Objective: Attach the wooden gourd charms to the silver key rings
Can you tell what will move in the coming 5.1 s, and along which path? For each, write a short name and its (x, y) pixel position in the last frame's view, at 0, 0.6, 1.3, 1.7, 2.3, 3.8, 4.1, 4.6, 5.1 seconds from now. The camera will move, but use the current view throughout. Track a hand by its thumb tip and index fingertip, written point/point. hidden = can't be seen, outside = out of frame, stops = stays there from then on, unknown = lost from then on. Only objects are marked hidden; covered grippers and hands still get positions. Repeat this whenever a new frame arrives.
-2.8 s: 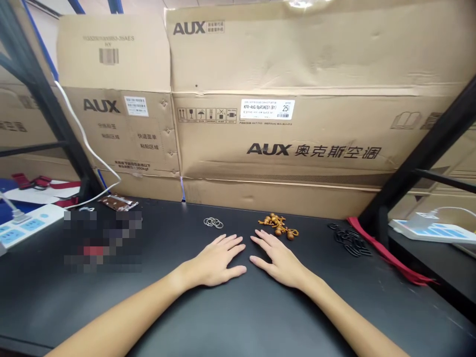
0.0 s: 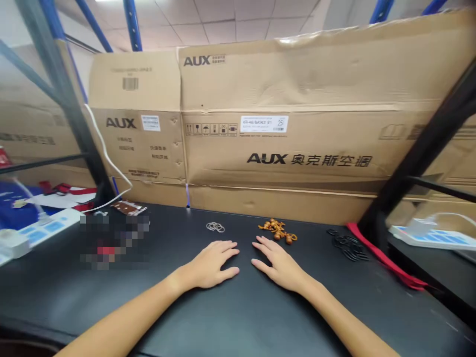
silver key ring: hidden hidden (241, 248) (244, 258) (243, 258) (238, 258) (241, 258) (244, 256) (246, 254)
wooden gourd charm: (287, 237) (287, 237) (287, 241) (272, 255) (266, 258) (274, 250) (264, 253) (256, 254) (252, 255)
left hand: (239, 272)/(241, 252) (224, 231)/(224, 233) (238, 248)/(239, 255) (246, 263)/(241, 263) (238, 258)/(248, 255) (239, 264)/(244, 261) (241, 259)/(245, 263) (242, 255)/(241, 260) (245, 244)/(244, 256)
right hand: (256, 262)/(254, 245) (310, 232)/(303, 229) (290, 247)/(289, 248) (276, 260)/(269, 252) (259, 263)/(254, 255) (278, 257)/(274, 256) (270, 259)/(265, 259) (259, 260)/(256, 259) (255, 257)/(255, 261)

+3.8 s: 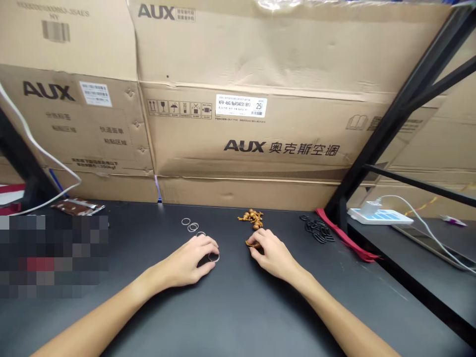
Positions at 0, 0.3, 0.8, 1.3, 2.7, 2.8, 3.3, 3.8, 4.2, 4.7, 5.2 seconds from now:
silver key ring: (213, 256) (217, 256) (220, 253) (223, 250) (225, 252) (225, 251) (223, 255) stops
wooden gourd charm: (251, 243) (240, 248) (232, 249) (228, 252) (231, 255) (230, 255) (231, 253) (237, 259) (233, 258) stops
left hand: (214, 262)/(220, 258) (217, 257)/(221, 260) (218, 252)/(217, 257) (221, 240)/(220, 252) (225, 248)/(223, 265) (225, 248)/(223, 265) (220, 254)/(223, 260) (221, 257)/(220, 262) (221, 259)/(220, 264) (221, 259)/(221, 264) (224, 265)/(224, 264)
right hand: (255, 249)/(251, 248) (247, 252)/(242, 252) (236, 255)/(233, 254) (232, 252)/(232, 257) (232, 251)/(229, 255) (232, 252)/(229, 255) (234, 253)/(233, 252) (232, 257)/(232, 260) (233, 258)/(233, 261) (231, 261)/(232, 264) (232, 255)/(234, 259)

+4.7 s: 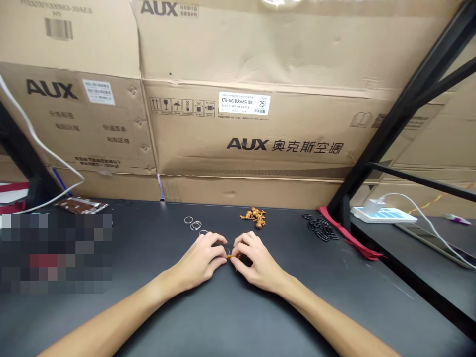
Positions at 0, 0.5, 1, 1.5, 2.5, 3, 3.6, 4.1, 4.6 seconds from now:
silver key ring: (226, 254) (227, 255) (226, 255) (224, 253) (231, 206) stops
wooden gourd charm: (235, 257) (234, 254) (233, 252) (240, 250) (239, 209) stops
silver key ring: (204, 234) (204, 234) (204, 234) (204, 234) (204, 234) (212, 238) (221, 242) (223, 249) (224, 250)
wooden gourd charm: hidden hidden hidden hidden (259, 223) (258, 222) (242, 243) (245, 247) (244, 249)
left hand: (224, 257)/(224, 262) (227, 262)/(227, 262) (226, 260)/(228, 263) (229, 268)/(221, 270) (227, 265)/(228, 244) (226, 262)/(220, 240) (217, 249)/(225, 246) (222, 254)/(226, 255) (220, 254)/(227, 255)
right hand: (235, 259)/(235, 262) (235, 252)/(237, 257) (236, 250)/(236, 251) (237, 257)/(245, 268) (234, 259)/(231, 237) (252, 233)/(252, 225) (246, 245)/(239, 241) (243, 247)/(239, 249) (244, 241)/(237, 235)

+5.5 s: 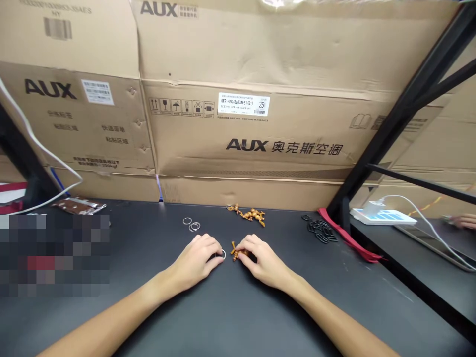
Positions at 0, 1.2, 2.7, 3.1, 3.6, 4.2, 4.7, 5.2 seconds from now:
wooden gourd charm: (237, 252) (235, 254) (232, 256) (231, 256) (232, 255) (229, 255) (230, 257) (231, 260)

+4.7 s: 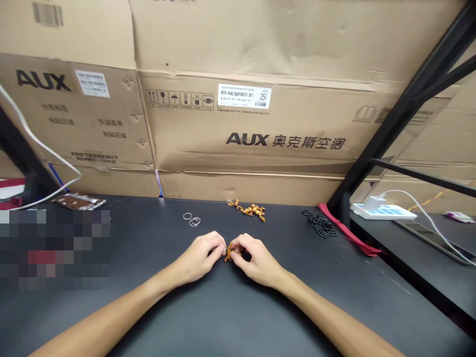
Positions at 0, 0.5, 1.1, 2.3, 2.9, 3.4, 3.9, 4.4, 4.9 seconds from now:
wooden gourd charm: (230, 251) (231, 255) (234, 254) (233, 250) (232, 249) (233, 247) (233, 246) (235, 243) (233, 249)
left hand: (224, 245)/(224, 259) (225, 248)/(226, 260) (227, 250)/(228, 261) (225, 260)/(222, 257) (221, 251)/(222, 257) (222, 255)/(222, 255) stops
right hand: (234, 252)/(232, 255) (234, 251)/(234, 256) (235, 249)/(236, 254) (238, 253)/(236, 252) (236, 253)/(236, 251) (235, 254)/(238, 250) (236, 251)/(239, 249) (238, 246)/(241, 247) (236, 253)/(238, 252)

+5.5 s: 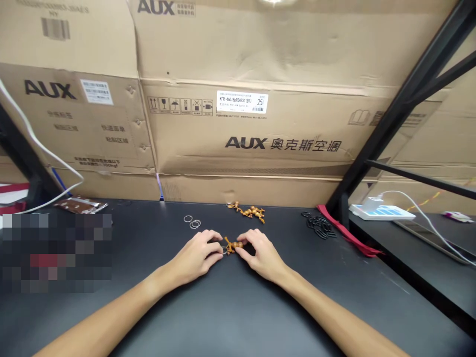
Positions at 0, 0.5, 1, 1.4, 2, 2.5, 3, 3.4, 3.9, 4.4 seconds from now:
silver key ring: (225, 250) (221, 207) stops
wooden gourd charm: (234, 245) (228, 208) stops
pair of silver key rings: (195, 224) (195, 224) (195, 224) (196, 224) (224, 236) (228, 238) (228, 242) (229, 246) (230, 250) (231, 245)
left hand: (221, 253)/(223, 256) (226, 259)/(227, 241) (223, 258)/(224, 239) (221, 252)/(216, 234) (226, 269)/(233, 244) (224, 262)/(229, 241) (226, 260)/(230, 246) (224, 258)/(230, 248) (222, 247)/(227, 248) (224, 244)/(228, 246)
right hand: (239, 247)/(239, 243) (233, 256)/(231, 240) unknown

